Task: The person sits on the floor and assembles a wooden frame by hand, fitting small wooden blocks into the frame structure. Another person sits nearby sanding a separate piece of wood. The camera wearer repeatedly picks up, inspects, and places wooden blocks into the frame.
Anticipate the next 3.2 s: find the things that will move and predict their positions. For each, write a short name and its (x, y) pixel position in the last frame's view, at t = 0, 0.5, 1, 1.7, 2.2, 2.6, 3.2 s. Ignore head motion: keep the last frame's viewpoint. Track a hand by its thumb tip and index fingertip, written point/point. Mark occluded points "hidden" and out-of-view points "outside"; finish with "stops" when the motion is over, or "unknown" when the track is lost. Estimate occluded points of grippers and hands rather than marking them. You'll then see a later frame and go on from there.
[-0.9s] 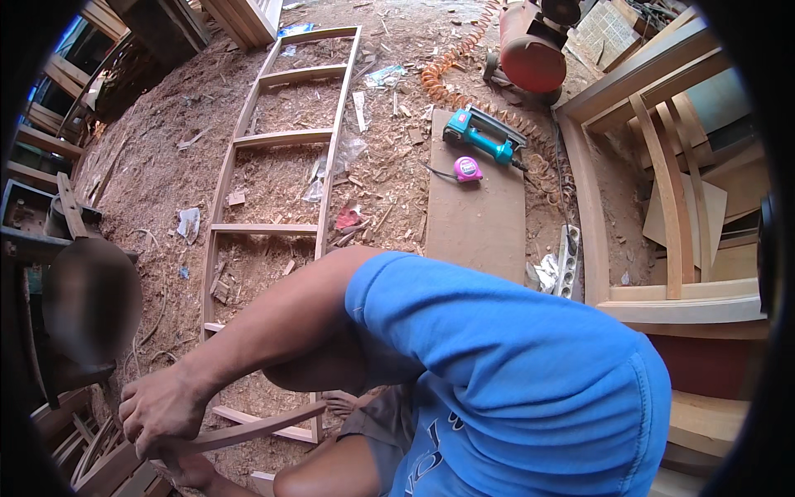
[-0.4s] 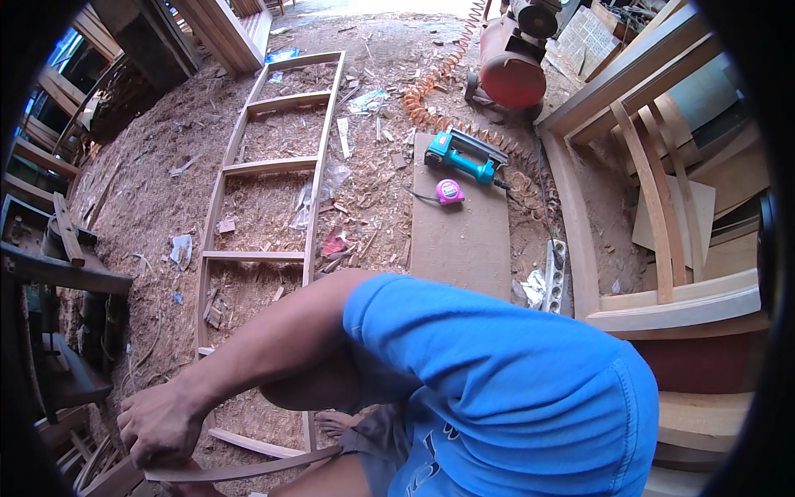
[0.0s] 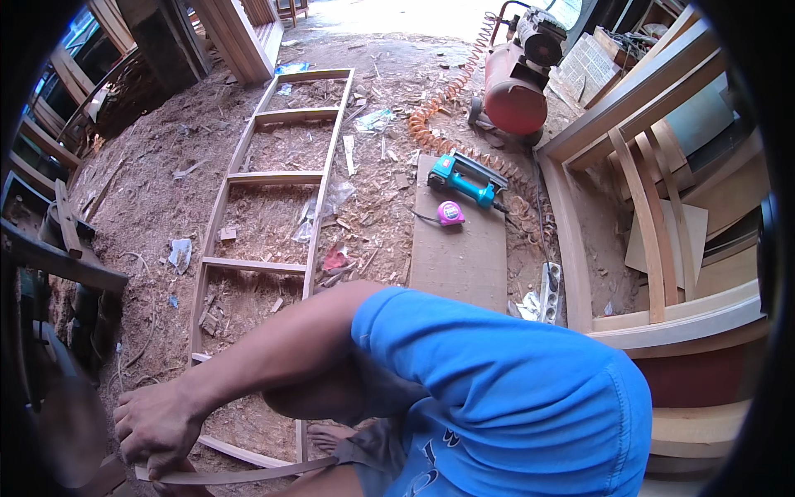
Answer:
tapered wooden stick: (236, 476) (224, 482) (202, 465) outside (250, 456) (275, 462) (266, 432)
ladder-like wooden frame: (263, 234) (263, 234) (263, 234) (263, 234) (263, 234) (234, 313) (230, 262)
left hand: (141, 471)/(130, 440) outside/(148, 445) (150, 462)/(143, 421) outside (252, 452)/(246, 458) (284, 459)/(284, 466) (274, 429)/(269, 432)
right hand: (163, 477)/(142, 457) (174, 483)/(150, 459) (152, 447)/(129, 434) (191, 294)/(175, 281) (284, 268)/(276, 244) (288, 263)/(284, 249) (291, 216)/(292, 213)

